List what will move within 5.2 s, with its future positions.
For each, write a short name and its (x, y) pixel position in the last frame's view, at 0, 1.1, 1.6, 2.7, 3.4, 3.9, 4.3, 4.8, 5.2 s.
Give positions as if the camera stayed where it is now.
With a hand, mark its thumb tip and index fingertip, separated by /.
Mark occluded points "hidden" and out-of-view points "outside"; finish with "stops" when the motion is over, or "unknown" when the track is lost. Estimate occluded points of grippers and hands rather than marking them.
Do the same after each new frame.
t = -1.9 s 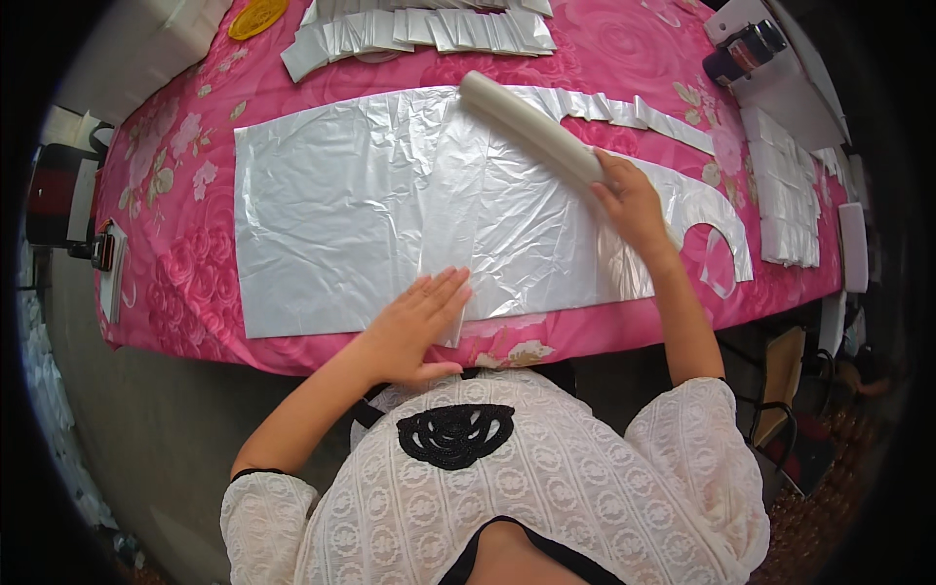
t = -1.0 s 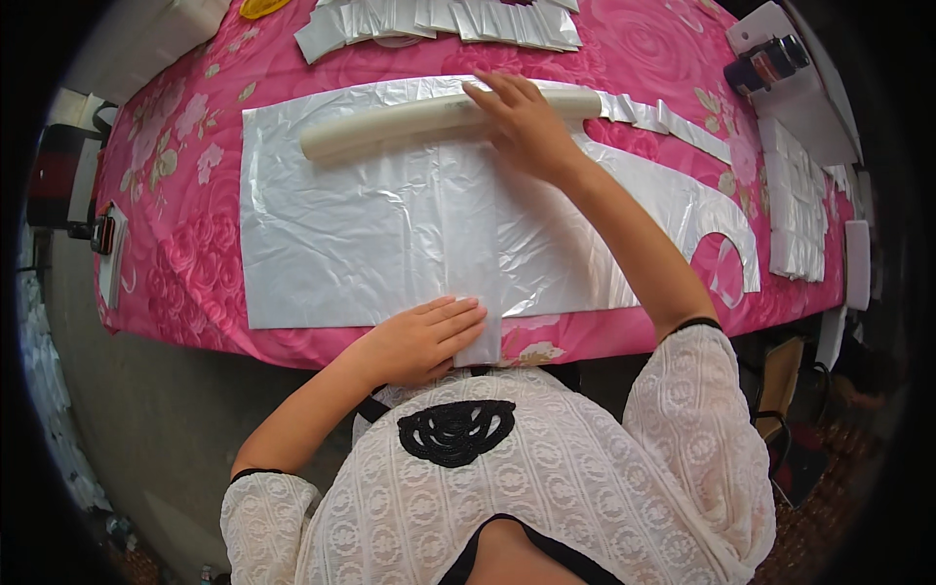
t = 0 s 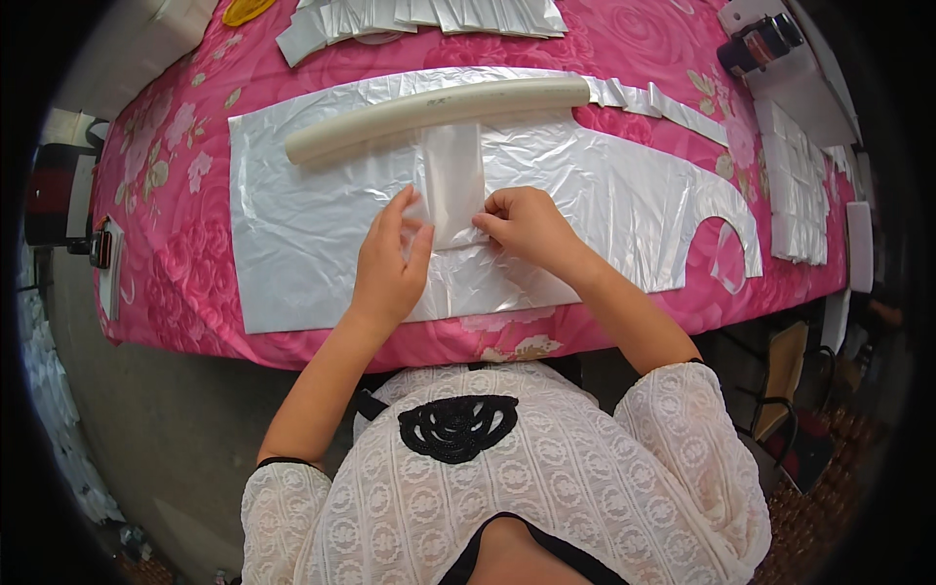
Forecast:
white plastic pipe: (437, 107) (437, 107) (437, 107) (437, 107) (437, 107) (437, 107) (437, 107) (470, 170) (537, 215)
translucent white plastic apron: (453, 187) (453, 187) (466, 255) (454, 219) (392, 365) outside outside stops
left hand: (430, 235)/(409, 190) (437, 237)/(454, 206) (448, 286)/(449, 241) (462, 251)/(425, 188) (380, 373)/(378, 374) (387, 325)/(366, 282) (370, 319)/(345, 270) (457, 300)/(455, 238) (554, 310)/(559, 246)
right hand: (478, 220)/(484, 227) (492, 215)/(465, 188) (496, 253)/(484, 243) (478, 224)/(474, 189) (375, 365)/(366, 349) outside outside (530, 260)/(540, 217) (640, 212)/(644, 179)

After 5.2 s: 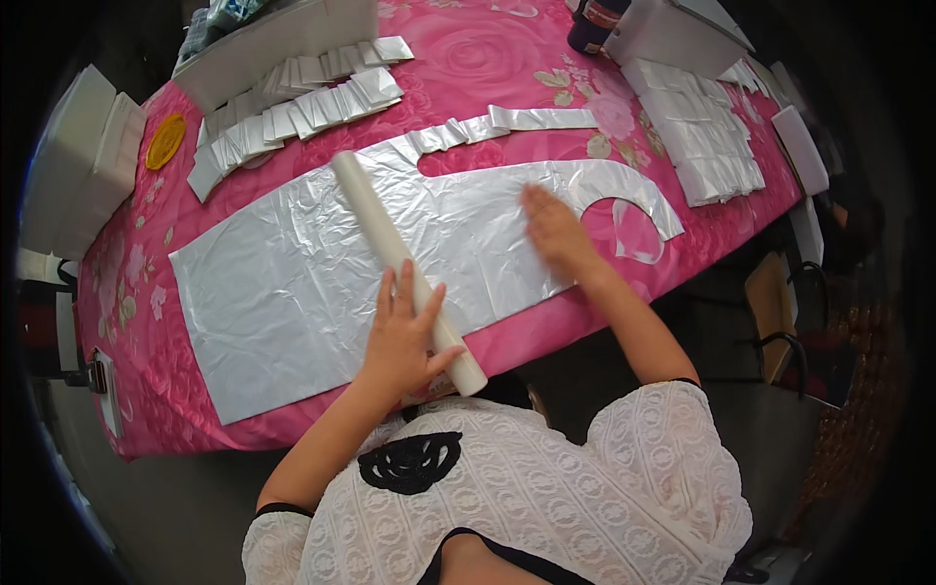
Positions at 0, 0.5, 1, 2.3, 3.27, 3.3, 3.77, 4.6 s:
white plastic pipe: (402, 271) (432, 273) (421, 271) (421, 271) (436, 272) stops
translucent white plastic apron: (424, 256) (452, 250) (410, 282) (408, 266) (406, 262) (409, 261) (415, 266) (416, 270)
left hand: (458, 346)/(442, 289) (489, 340)/(475, 290) (370, 320)/(366, 305) (345, 339)/(350, 330) (355, 299)/(355, 259) (382, 296)/(380, 254) (428, 299)/(412, 250) (430, 299)/(412, 251)
right hand: (530, 228)/(523, 196) (614, 191)/(613, 185) (420, 391)/(400, 368) (689, 185)/(695, 176) (473, 385)/(495, 375) (473, 385)/(496, 375) (471, 363)/(495, 353) (540, 86)/(518, 84)

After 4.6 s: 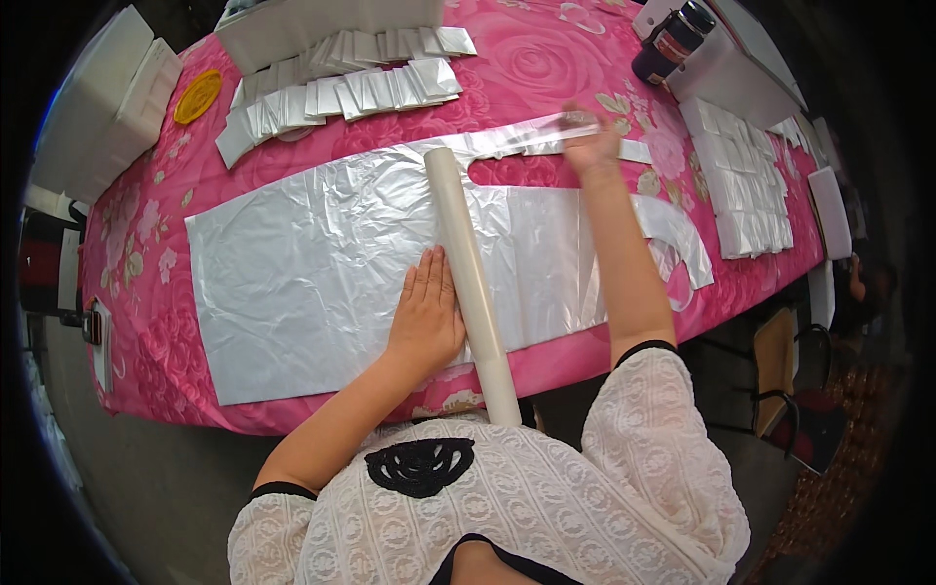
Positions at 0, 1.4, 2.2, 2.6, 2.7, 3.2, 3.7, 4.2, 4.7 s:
white plastic pipe: (471, 285) (473, 284) (306, 323) (247, 324) (245, 334) (265, 278) (312, 287) (327, 284) (343, 307)
translucent white plastic apron: (439, 271) (426, 264) (283, 299) (229, 313) (226, 324) (242, 271) (302, 248) (321, 242) (340, 258)
left hand: (456, 310)/(447, 258) (454, 301)/(441, 249) (287, 437)/(275, 407) (295, 431)/(238, 406) (303, 440)/(262, 406) (318, 407)/(301, 378) (353, 416)/(357, 388) (336, 418)/(366, 395) (318, 354)/(360, 371)
right hand: (600, 109)/(578, 102) (479, 315)/(456, 274) (285, 360)/(258, 333) (188, 336)/(171, 319) (206, 309)/(190, 275) (203, 268)/(224, 230) (267, 262)/(281, 227) (289, 290)/(304, 254) (311, 308)/(322, 287)

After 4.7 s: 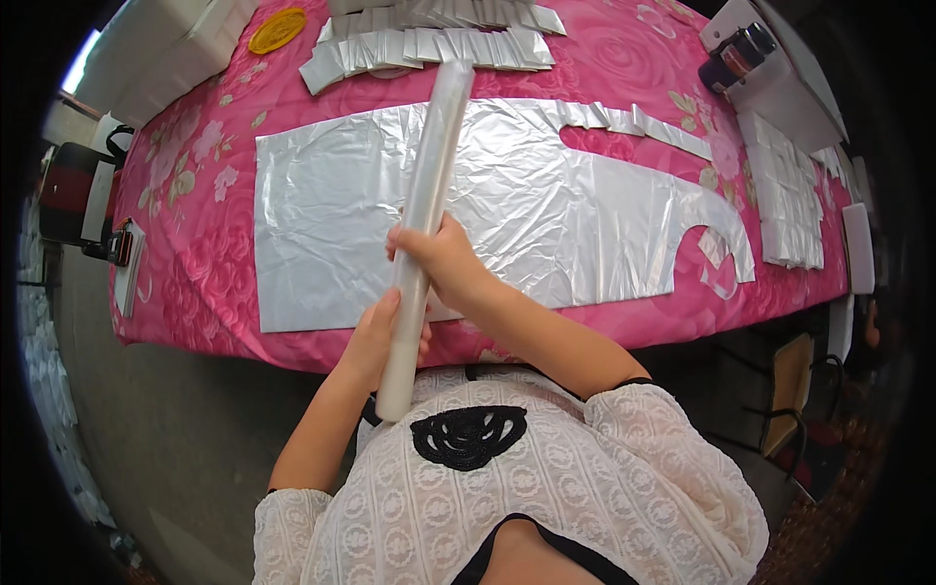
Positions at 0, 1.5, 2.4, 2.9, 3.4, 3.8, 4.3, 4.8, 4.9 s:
white plastic pipe: (420, 241) (413, 377) (461, 250) (568, 166) (466, 169) (466, 137) stops
translucent white plastic apron: (429, 190) (492, 208) (464, 216) (468, 226) (468, 241) (464, 247) (468, 258) (459, 207) (459, 205)
left hand: (389, 283)/(426, 310) (343, 436)/(349, 406) (480, 369)/(474, 296) (472, 360)/(485, 281) (471, 372)/(491, 312) (451, 353)/(475, 323) (446, 293)/(456, 257) (468, 281)/(459, 227) (467, 278)/(458, 226)
right hand: (393, 234)/(402, 218) (546, 109)/(542, 107) (480, 225)/(481, 192) (597, 201)/(598, 167) (495, 172)/(476, 145) (498, 264)/(461, 239) (489, 274)/(474, 259) (478, 232)/(486, 224) (480, 233)/(481, 197)

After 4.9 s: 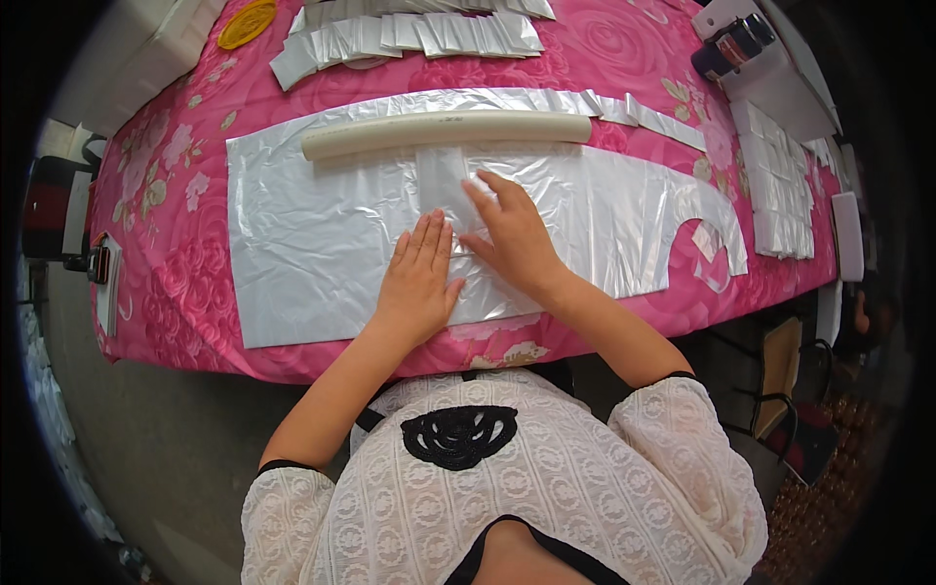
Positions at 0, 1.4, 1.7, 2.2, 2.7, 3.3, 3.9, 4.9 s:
white plastic pipe: (446, 127) (446, 127) (446, 127) (446, 127) (446, 127) (446, 127) (446, 127) (486, 218)
translucent white plastic apron: (446, 205) (446, 229) (457, 230) (452, 245) (387, 364) (541, 63) (534, 33) (534, 33)
left hand: (456, 280)/(445, 225) (428, 236)/(395, 183) (485, 275)/(452, 200) (382, 327)/(388, 328) (365, 348)/(377, 349) (364, 339)/(351, 304) (359, 347)/(351, 311) (516, 286)/(524, 238)
right hand: (469, 232)/(469, 194) (465, 231)/(477, 242) (468, 237)/(483, 240) (409, 250)/(408, 198) (367, 366)/(358, 325) (558, 75)/(550, 76) (515, 80)/(519, 59) (655, 199)/(664, 176)

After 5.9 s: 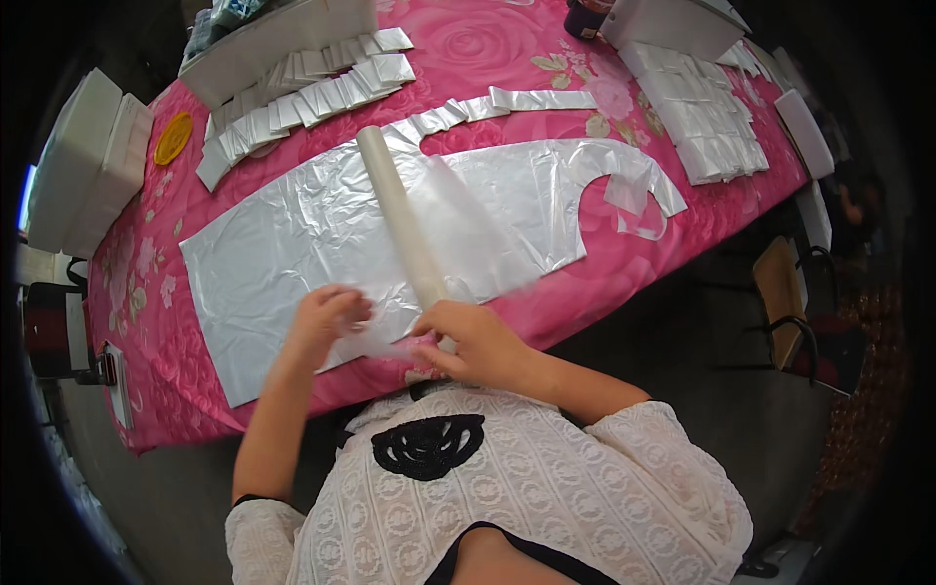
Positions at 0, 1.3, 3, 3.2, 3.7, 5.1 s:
white plastic pipe: (411, 246) (430, 252) (431, 250) (402, 261) (290, 316) (287, 273)
translucent white plastic apron: (409, 263) (404, 253) (393, 241) (385, 238) (285, 283) (301, 226)
left hand: (351, 293)/(361, 295) (420, 274)/(400, 225) (405, 275)/(387, 221) (333, 296)/(309, 247) (260, 442)/(255, 420) (330, 403)/(334, 376)
right hand: (421, 354)/(426, 326) (433, 289)/(469, 286) (447, 284)/(418, 245) (384, 316)/(363, 284) (309, 330)/(278, 316) (242, 252)/(258, 223)

